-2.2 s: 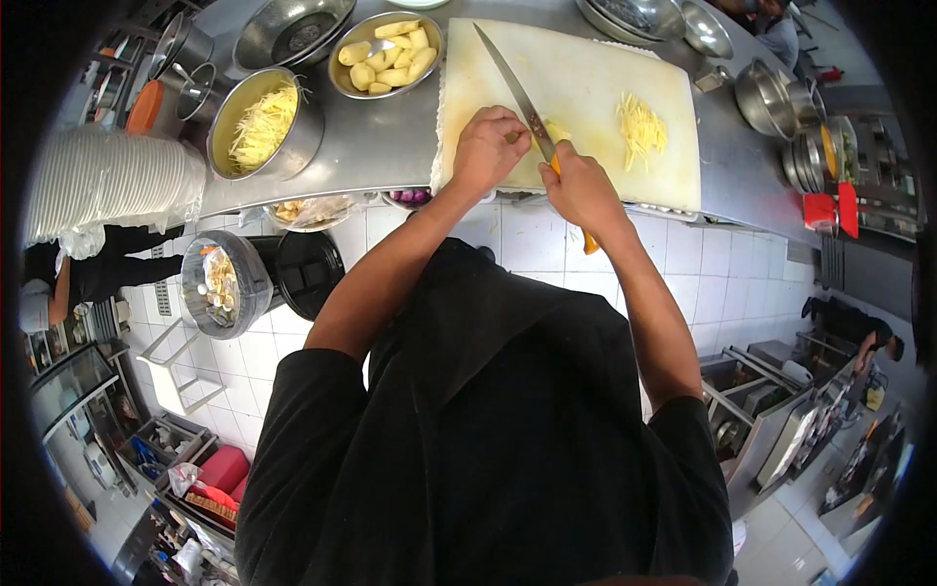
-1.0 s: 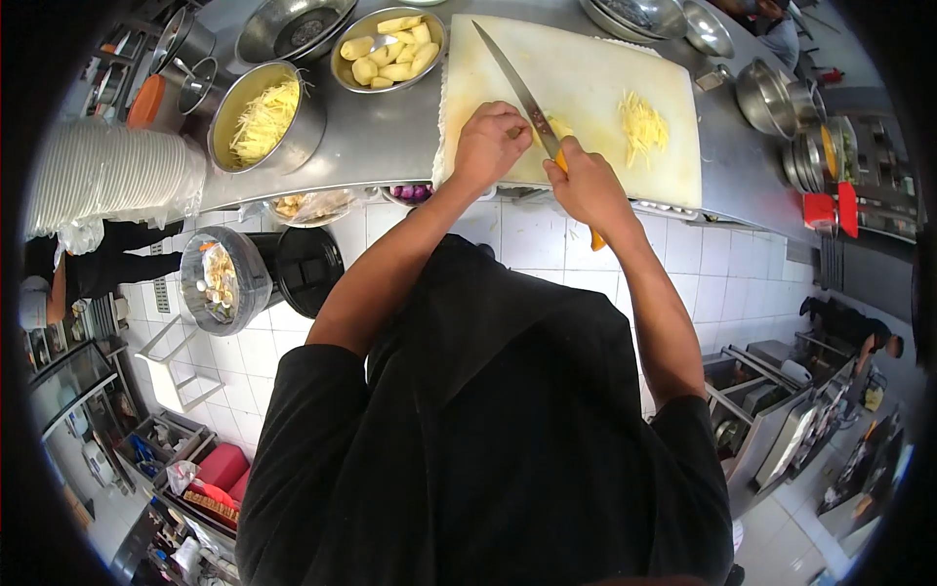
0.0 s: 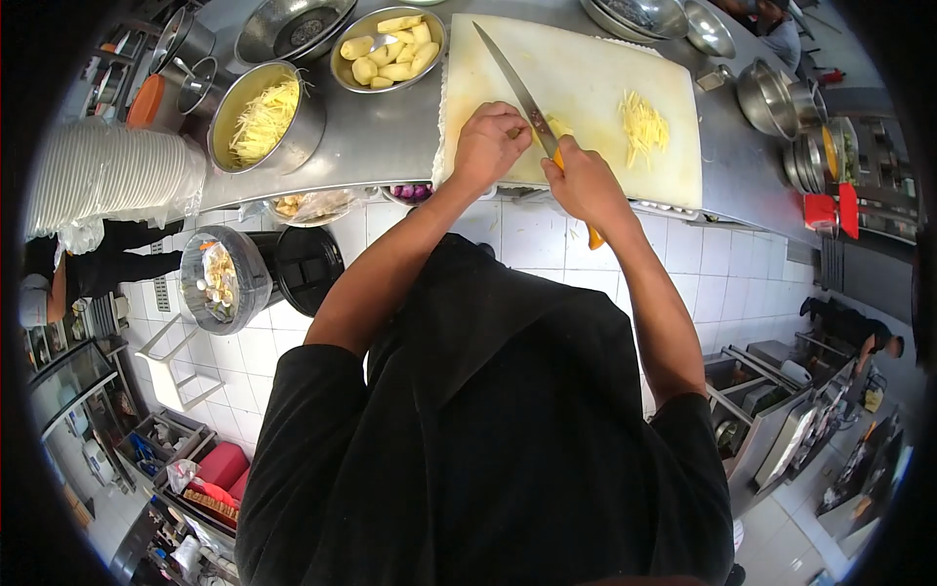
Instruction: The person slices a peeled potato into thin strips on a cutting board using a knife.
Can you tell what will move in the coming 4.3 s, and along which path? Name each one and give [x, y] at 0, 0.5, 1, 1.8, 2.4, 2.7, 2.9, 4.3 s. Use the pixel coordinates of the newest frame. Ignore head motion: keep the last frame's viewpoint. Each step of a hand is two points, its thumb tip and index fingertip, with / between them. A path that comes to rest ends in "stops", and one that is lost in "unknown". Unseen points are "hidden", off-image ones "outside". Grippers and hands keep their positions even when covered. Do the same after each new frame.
long knife with orange handle: [540, 125] [538, 121] [539, 124] [536, 124] [539, 119] [582, 116] [600, 137] [625, 188]
left hand: [526, 131]/[525, 127] [525, 131]/[524, 126] [527, 132]/[526, 127] [528, 131]/[525, 126] [528, 130]/[526, 125] [529, 136]/[528, 126] [534, 141]/[533, 126] [566, 109]/[558, 99]
right hand: [549, 163]/[565, 159] [545, 156]/[562, 153] [546, 162]/[566, 158] [545, 161]/[563, 158] [545, 154]/[560, 149] [576, 150]/[590, 156] [592, 171]/[605, 184] [612, 220]/[615, 230]

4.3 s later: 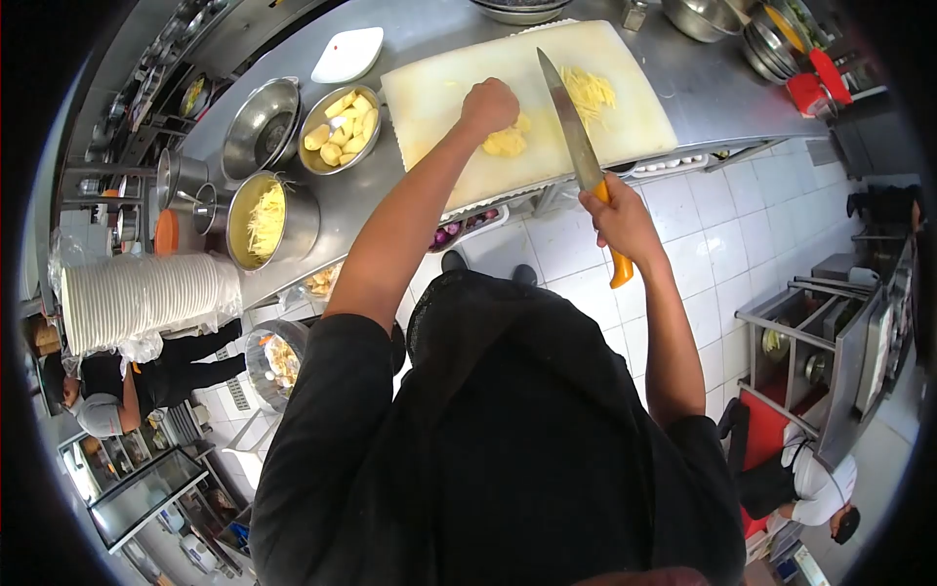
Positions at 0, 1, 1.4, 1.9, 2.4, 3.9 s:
long knife with orange handle: [584, 158] [583, 177] [581, 177] [577, 192] [580, 200] [577, 157]
left hand: [514, 113]/[504, 106] [516, 155]/[509, 136] [487, 141]/[486, 137] [479, 167]/[479, 155] [522, 155]/[527, 134] [490, 145]/[484, 143]
right hand: [584, 194]/[593, 202] [583, 208]/[597, 218] [581, 210]/[596, 218] [578, 219]/[595, 226] [581, 230]/[598, 231] [589, 207]/[604, 184]

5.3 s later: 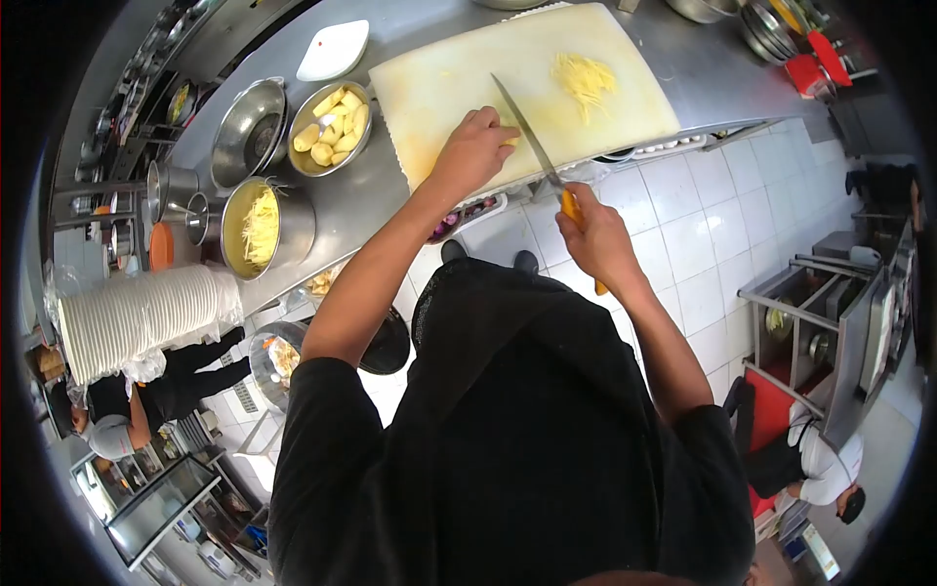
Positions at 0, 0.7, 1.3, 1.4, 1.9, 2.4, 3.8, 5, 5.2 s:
long knife with orange handle: [553, 177] [538, 156] [520, 130] [513, 115] [519, 125] [518, 130] [507, 122] [510, 120] [502, 116]
left hand: [508, 149]/[517, 132] [500, 138]/[507, 130] [500, 135]/[503, 127] [500, 135]/[503, 127] [501, 136]/[503, 129] [503, 136]/[503, 133] [486, 148]/[502, 130] stops
right hand: [563, 216]/[570, 191] [551, 194]/[549, 147] [538, 167]/[533, 118] [530, 154]/[527, 107] [536, 160]/[531, 109] [532, 165]/[524, 111] [525, 158]/[515, 105] [525, 151]/[512, 98] [521, 150]/[507, 96]

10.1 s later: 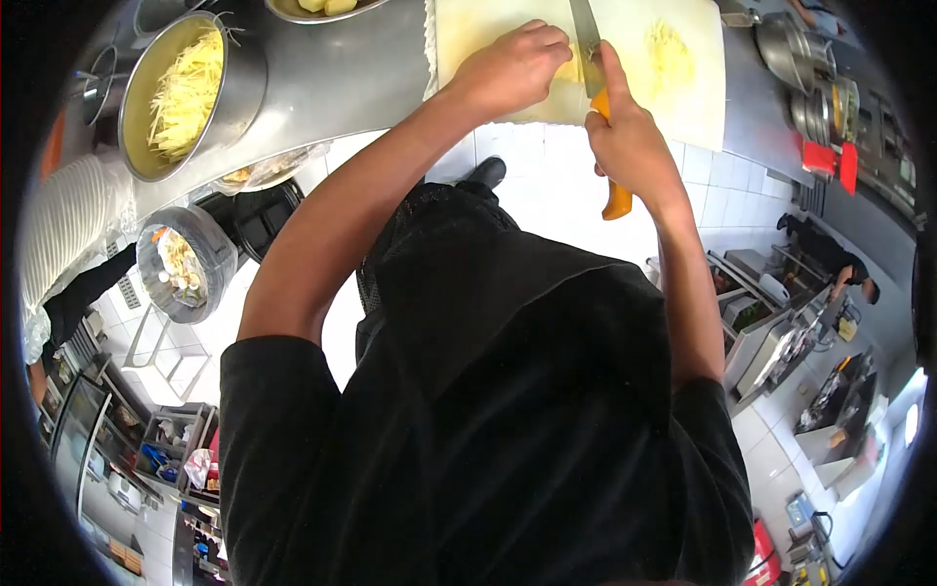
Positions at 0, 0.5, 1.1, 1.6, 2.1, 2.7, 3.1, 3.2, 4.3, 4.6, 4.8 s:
long knife with orange handle: [591, 73] [584, 64] [583, 55] [579, 60] [578, 62] [575, 44] [581, 71] [578, 72] [570, 59] [578, 68] [568, 52]
right hand: [597, 120]/[609, 57] [585, 111]/[602, 51] [582, 104]/[599, 44] [581, 104]/[597, 42] [583, 105]/[596, 41] [578, 96]/[592, 33] [585, 120]/[598, 55] [579, 118]/[596, 53] [575, 102]/[591, 38] [578, 110]/[593, 43] [570, 107]/[590, 42]

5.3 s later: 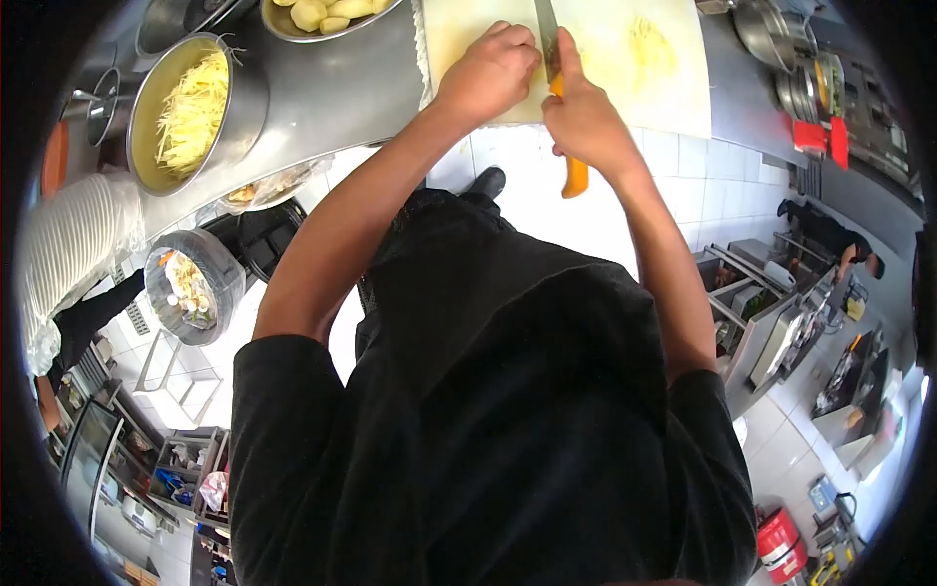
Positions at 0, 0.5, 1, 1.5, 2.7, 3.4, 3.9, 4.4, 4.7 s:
long knife with orange handle: [552, 59] [548, 51] [548, 66] [547, 69] [542, 47] [544, 50] [544, 49] [539, 25] [538, 66]
sliced peeled potato: [540, 69] [536, 73] [536, 73] [535, 75] hidden [527, 70] [526, 68] [554, 63] [571, 60]
left hand: [524, 67]/[533, 63] [524, 63]/[533, 59] [525, 63]/[528, 62] [522, 65]/[531, 63] [523, 61]/[524, 63] [517, 57]/[521, 57] [516, 54]/[518, 53] stops
right hand: [557, 103]/[567, 41] [553, 103]/[565, 40] [554, 113]/[565, 48] [552, 112]/[564, 49] [542, 93]/[558, 32] [551, 98]/[562, 35] [550, 91]/[563, 31] [532, 78]/[537, 48] [541, 112]/[557, 52]

